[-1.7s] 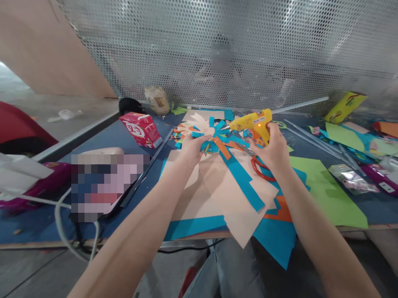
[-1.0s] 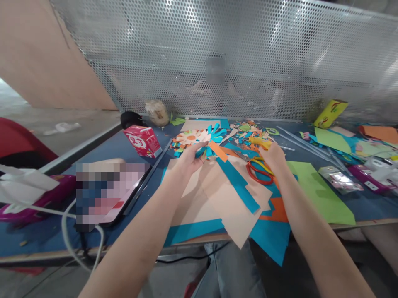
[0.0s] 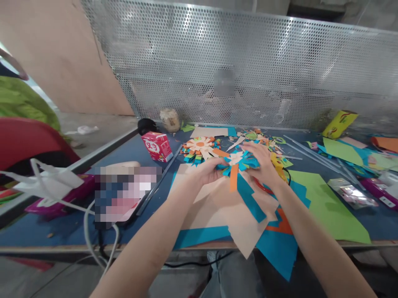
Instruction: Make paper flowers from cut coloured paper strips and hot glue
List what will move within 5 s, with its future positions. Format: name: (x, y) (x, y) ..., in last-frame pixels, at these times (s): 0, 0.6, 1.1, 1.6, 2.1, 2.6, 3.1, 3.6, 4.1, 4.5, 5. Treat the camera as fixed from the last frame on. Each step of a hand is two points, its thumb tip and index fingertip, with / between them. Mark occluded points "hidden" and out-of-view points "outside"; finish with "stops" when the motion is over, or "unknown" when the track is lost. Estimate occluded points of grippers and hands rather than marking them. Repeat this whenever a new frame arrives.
peach and blue paper flower with looped strips: (236, 161) (246, 154) (243, 158) (249, 157) (249, 156) (248, 156) (241, 164) (241, 164) (250, 155) stops
left hand: (227, 165)/(227, 158) (226, 152)/(222, 140) (238, 161)/(234, 138) (239, 171)/(235, 161) (237, 166)/(245, 162) (236, 164)/(246, 153) (233, 152)/(228, 137) (231, 150)/(229, 138) (224, 141)/(232, 154) (236, 162)/(230, 160) (236, 166)/(230, 160)
right hand: (242, 167)/(240, 151) (252, 150)/(252, 153) (248, 157)/(248, 158) (260, 164)/(250, 163) (261, 162)/(251, 162) (259, 160)/(252, 160) (243, 161)/(247, 163) (244, 161)/(246, 161) (255, 163)/(249, 165) (247, 173)/(242, 175) (247, 174)/(242, 176)

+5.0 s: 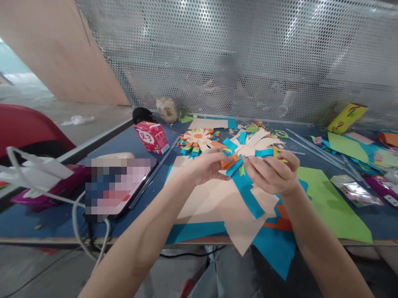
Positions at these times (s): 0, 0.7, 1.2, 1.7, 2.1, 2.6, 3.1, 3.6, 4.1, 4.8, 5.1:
peach and blue paper flower with looped strips: (247, 150) (247, 150) (246, 151) (245, 151) (247, 150) (240, 161) (236, 161) (241, 151) (248, 150) stops
left hand: (234, 160)/(228, 154) (233, 160)/(227, 154) (233, 159)/(226, 154) (232, 160)/(227, 154) (227, 144)/(226, 150) (221, 135)/(225, 129) (231, 144)/(226, 132) (221, 136)/(221, 131) (235, 155)/(231, 148) (235, 158)/(229, 150) (235, 157)/(229, 151)
right hand: (246, 169)/(241, 171) (246, 169)/(239, 172) (246, 168)/(244, 169) (247, 170)/(243, 171) (247, 167)/(241, 169) (244, 153)/(246, 155) (240, 156)/(239, 153) (249, 154)/(246, 154) (247, 163)/(243, 168) (244, 166)/(244, 168) (243, 167)/(243, 167)

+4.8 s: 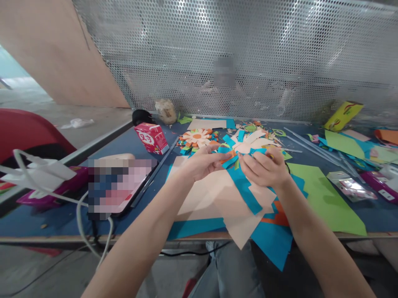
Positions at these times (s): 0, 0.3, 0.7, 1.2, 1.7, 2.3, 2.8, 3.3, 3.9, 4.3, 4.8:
peach and blue paper flower with looped strips: (244, 148) (243, 149) (242, 149) (241, 151) (236, 156) (232, 161) (237, 146) (242, 145) stops
left hand: (232, 156)/(227, 149) (232, 155)/(226, 150) (231, 154)/(226, 152) (224, 135)/(229, 149) (225, 140)/(226, 129) (227, 143)/(223, 134) (223, 138)/(224, 138) (231, 151)/(227, 148) (232, 152)/(226, 149) (231, 152)/(226, 150) (229, 149)/(228, 148)
right hand: (241, 164)/(241, 166) (240, 165)/(240, 165) (239, 167)/(239, 167) (248, 153)/(244, 155) (240, 151)/(243, 153) (234, 155)/(236, 155) (253, 151)/(244, 148) (247, 157)/(237, 154) (243, 161)/(237, 161) (242, 161)/(241, 160) (246, 156)/(239, 154)

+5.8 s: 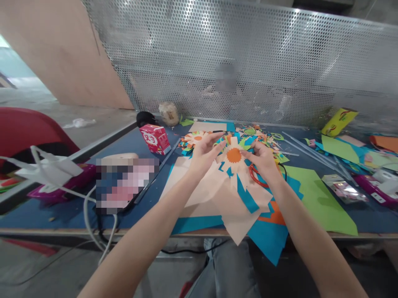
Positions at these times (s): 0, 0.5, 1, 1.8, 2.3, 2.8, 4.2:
peach and blue paper flower with looped strips: (234, 155) (228, 159) (248, 138) (222, 176) stops
wide orange paper strip: (226, 152) (226, 152) (226, 152) (232, 153) (233, 154) (224, 138) (220, 138)
left hand: (226, 142)/(225, 135) (225, 143)/(224, 140) (207, 136)/(204, 131) (217, 151)/(226, 143) (224, 147)/(230, 146) (220, 142)/(219, 143) (219, 144)/(220, 145)
right hand: (239, 152)/(245, 152) (234, 157)/(238, 157) (259, 140)/(262, 141) (254, 169)/(257, 164) (258, 163)/(256, 155) (258, 158)/(253, 159) unknown

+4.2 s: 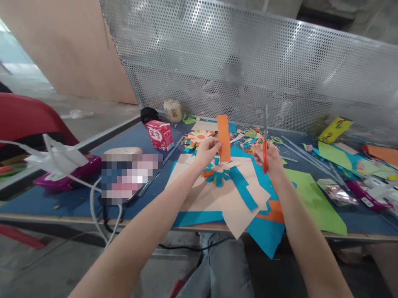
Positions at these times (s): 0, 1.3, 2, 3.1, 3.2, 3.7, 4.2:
wide orange paper strip: (224, 138) (240, 164) stops
left hand: (222, 144)/(222, 145) (235, 155)/(234, 135) (236, 157)/(234, 138) (235, 158)/(243, 147) (235, 158)/(244, 148) (237, 152)/(223, 127) (236, 156)/(234, 132)

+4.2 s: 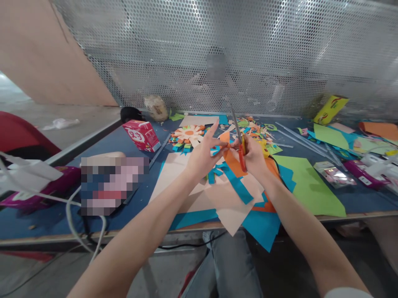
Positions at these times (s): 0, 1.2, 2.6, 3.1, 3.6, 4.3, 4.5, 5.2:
wide orange paper strip: (232, 155) (232, 154) (232, 153) (208, 127) (176, 112) (182, 113) stops
red-handled scissors: (240, 142) (245, 139) (242, 142) (244, 140) (238, 145) (231, 151) stops
left hand: (225, 149)/(220, 123) (224, 142)/(217, 134) (229, 147)/(220, 137) (211, 132)/(209, 139) (186, 121)/(184, 120) (192, 124)/(191, 120) (194, 124)/(192, 121) (195, 126)/(195, 121)

